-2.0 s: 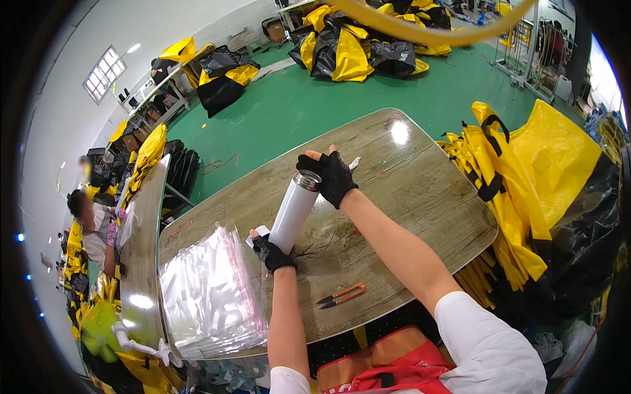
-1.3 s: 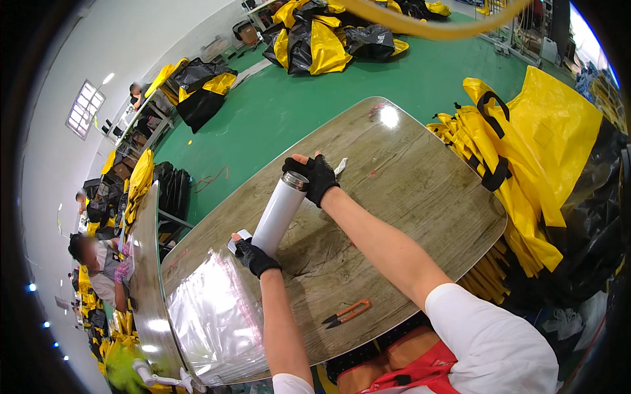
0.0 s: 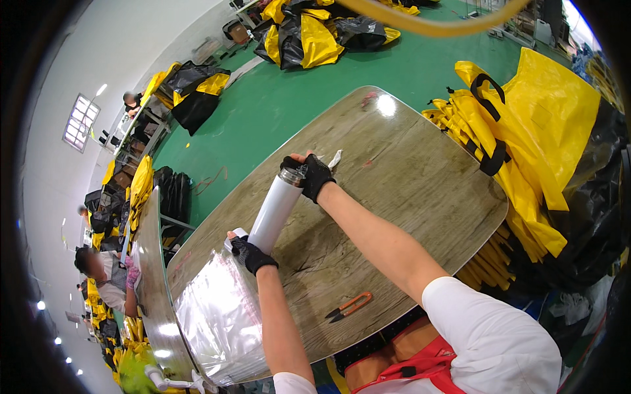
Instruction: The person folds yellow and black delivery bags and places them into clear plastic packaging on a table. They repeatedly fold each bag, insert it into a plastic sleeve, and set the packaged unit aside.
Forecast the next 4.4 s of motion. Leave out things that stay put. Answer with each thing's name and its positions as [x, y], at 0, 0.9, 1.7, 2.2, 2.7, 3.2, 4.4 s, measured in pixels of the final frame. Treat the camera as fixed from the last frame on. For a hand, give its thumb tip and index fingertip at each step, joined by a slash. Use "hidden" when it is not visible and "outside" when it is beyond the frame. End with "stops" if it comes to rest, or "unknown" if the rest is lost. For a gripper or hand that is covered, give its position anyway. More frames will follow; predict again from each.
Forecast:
white thermos bottle: [274, 211] [276, 284] outside outside outside outside outside
white and black thermos lid: [235, 239] [267, 307] outside outside outside outside hidden
crumpled white rag: [335, 160] [317, 172] [311, 187] [311, 187] [311, 187] [311, 187] hidden
left hand: [226, 234]/[237, 232] [260, 309]/[278, 294] outside outside outside outside outside
right hand: [309, 151]/[291, 153] [321, 143]/[322, 145] outside outside outside outside [329, 351]/[330, 343]

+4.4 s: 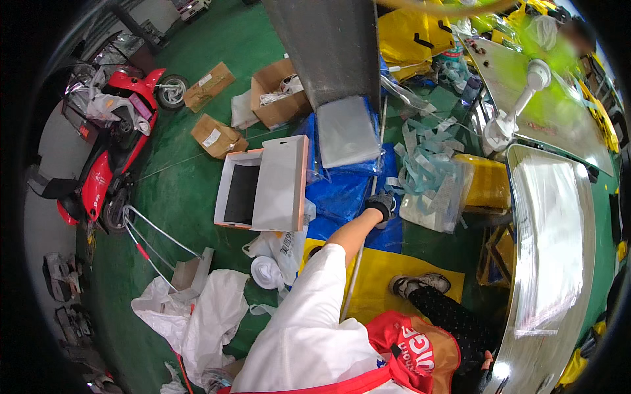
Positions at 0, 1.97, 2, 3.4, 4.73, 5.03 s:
white thermos bottle: [386, 205] hidden hidden hidden [390, 221] [390, 221]
orange-handled thread snips: [499, 390] [499, 390] [499, 390] [499, 390] [492, 333] [353, 261]
left hand: [393, 216]/[391, 192] outside [539, 388]/[548, 383] [534, 386]/[536, 377] [477, 329]/[478, 323] [346, 274]/[346, 270]

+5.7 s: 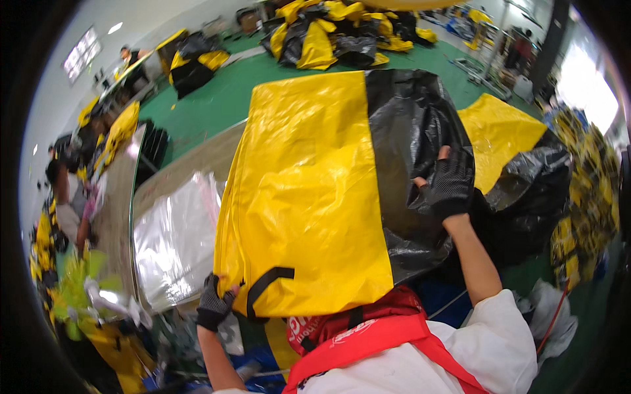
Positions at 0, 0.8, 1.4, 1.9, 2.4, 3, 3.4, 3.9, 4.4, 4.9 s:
yellow and black delivery bag: [340, 192] [333, 203] [341, 193] [312, 196] [314, 183] [322, 228] [323, 242] [329, 235] [326, 240] [337, 239]
left hand: [233, 288]/[224, 274] [240, 338]/[231, 336] [221, 195]/[220, 195] [192, 220]/[183, 218] [355, 203]/[347, 180] [261, 242]/[245, 227] [172, 284]/[163, 278] [314, 232]/[298, 206] [245, 330]/[244, 323] [278, 243]/[265, 209]
right hand: [420, 182]/[444, 151] [459, 166]/[467, 161] [430, 128]/[445, 120] [388, 166]/[384, 147] [328, 62]/[328, 59] [407, 212]/[392, 207] [416, 228]/[403, 225] [397, 171]/[397, 149] [367, 197]/[363, 169] [404, 256]/[399, 249]

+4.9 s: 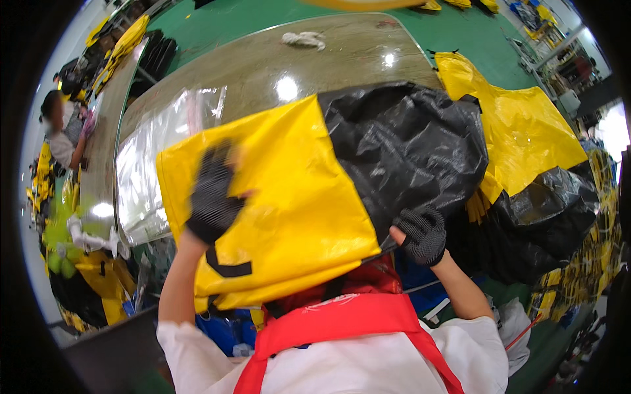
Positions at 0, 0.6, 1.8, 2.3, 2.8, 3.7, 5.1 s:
yellow and black delivery bag: [325, 192] [293, 169] [315, 156] [322, 148] [325, 151] [268, 183] [330, 166]
left hand: [250, 192]/[239, 149] [207, 212]/[199, 187] [243, 174]/[236, 146] [355, 152]/[350, 115] [390, 142]/[384, 112] [163, 200]/[180, 197] [348, 122]/[364, 105]
right hand: [397, 237]/[394, 229] [349, 118]/[361, 113] [409, 118]/[420, 120] [414, 123]/[420, 103] [436, 129]/[440, 124] [277, 161]/[289, 144] [359, 163]/[370, 131]

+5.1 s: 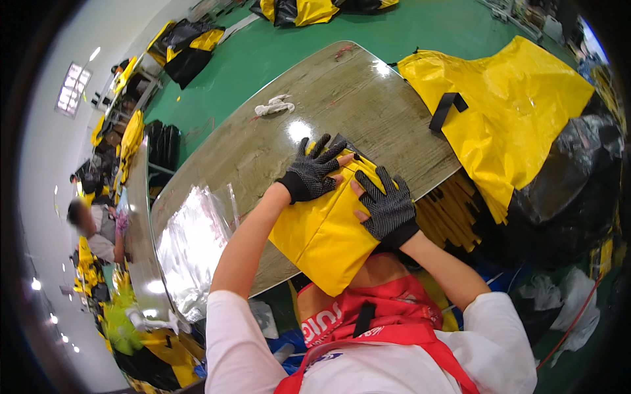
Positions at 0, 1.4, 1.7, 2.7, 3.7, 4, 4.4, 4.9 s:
crumpled white rag: [274, 105] [290, 124] stops
yellow and black delivery bag: [333, 225] [379, 182] [384, 178] [367, 235] [325, 281] [324, 280] [317, 277] [324, 276]
clear plastic sleeve: hidden [212, 250] [203, 251] [253, 218] [270, 189] [280, 194] [276, 194] [285, 196]
left hand: [339, 176]/[349, 153] [293, 135]/[276, 125] [239, 235]/[229, 222] [275, 233]/[275, 218] [286, 265]/[274, 243] [268, 265]/[269, 249] [276, 273]/[271, 253] [285, 285]/[286, 275]
right hand: [358, 215]/[358, 181] [420, 203]/[419, 188] [426, 194]/[422, 179] [414, 231]/[404, 214] [354, 213]/[356, 209] [350, 222]/[354, 216] [352, 204]/[353, 204] [364, 245]/[366, 241]

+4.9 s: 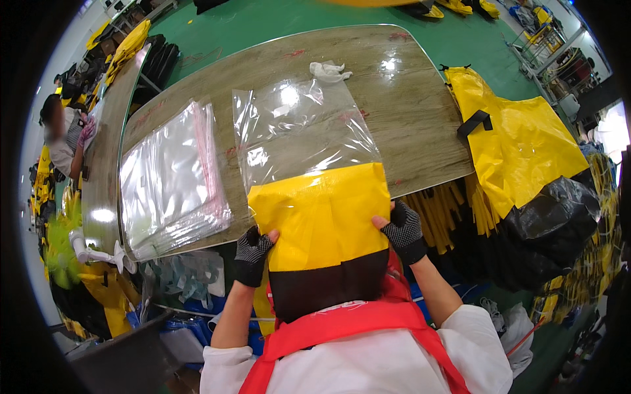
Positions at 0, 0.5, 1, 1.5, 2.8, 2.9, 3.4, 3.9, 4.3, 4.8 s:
yellow and black delivery bag: [323, 236] [326, 242] [333, 243] [328, 252] [330, 253] [326, 255] [343, 253] [333, 254] [334, 250] [330, 171]
clear plastic sleeve: [306, 140] [312, 141] [314, 164] [313, 185] [322, 215] [322, 215] [338, 231] [332, 228] [330, 243] [310, 155]
left hand: [276, 237]/[274, 227] [264, 215]/[265, 203] [293, 260]/[291, 248] [290, 279]/[292, 263] [290, 260]/[284, 234] [282, 243]/[286, 228] [301, 245]/[302, 229] [286, 217]/[292, 209] [296, 308]/[297, 272] [328, 258]/[325, 246]
right hand: [377, 214]/[376, 211] [377, 207]/[373, 201] [383, 221]/[375, 210] [375, 283]/[374, 259] [373, 237]/[370, 226] [371, 241]/[368, 229] [393, 215]/[386, 213] [392, 230]/[387, 230] [374, 293]/[368, 267] [374, 217]/[397, 179]

